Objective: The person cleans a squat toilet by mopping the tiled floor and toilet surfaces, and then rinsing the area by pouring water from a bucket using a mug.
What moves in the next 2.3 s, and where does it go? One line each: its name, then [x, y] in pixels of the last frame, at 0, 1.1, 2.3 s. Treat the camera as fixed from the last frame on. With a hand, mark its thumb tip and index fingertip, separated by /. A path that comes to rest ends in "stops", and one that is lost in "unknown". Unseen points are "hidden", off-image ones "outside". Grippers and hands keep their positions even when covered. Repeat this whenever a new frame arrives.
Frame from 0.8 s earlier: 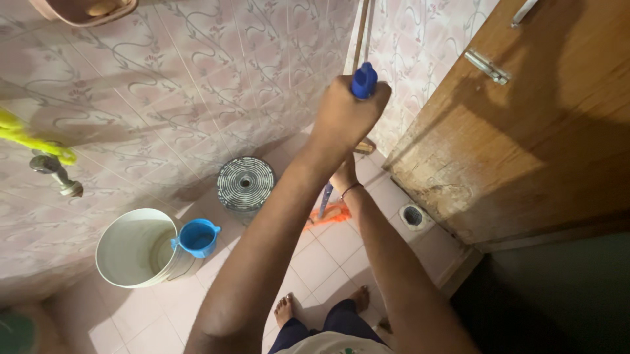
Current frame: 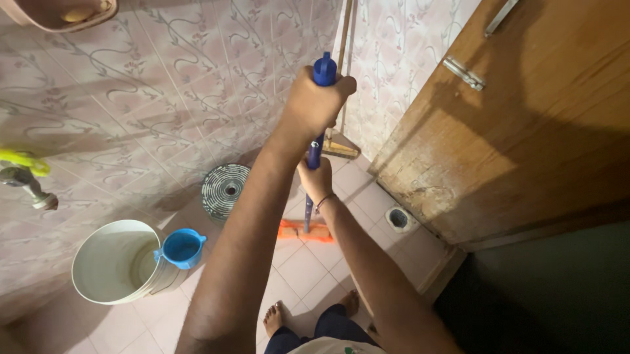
blue-handled mop with orange head: [312, 167] [350, 160] [395, 151]
left hand: [351, 84]/[339, 100] [397, 118]/[379, 135] [430, 121]/[413, 129]
right hand: [298, 157]/[302, 164] [337, 141]/[330, 132] [376, 146]/[380, 145]

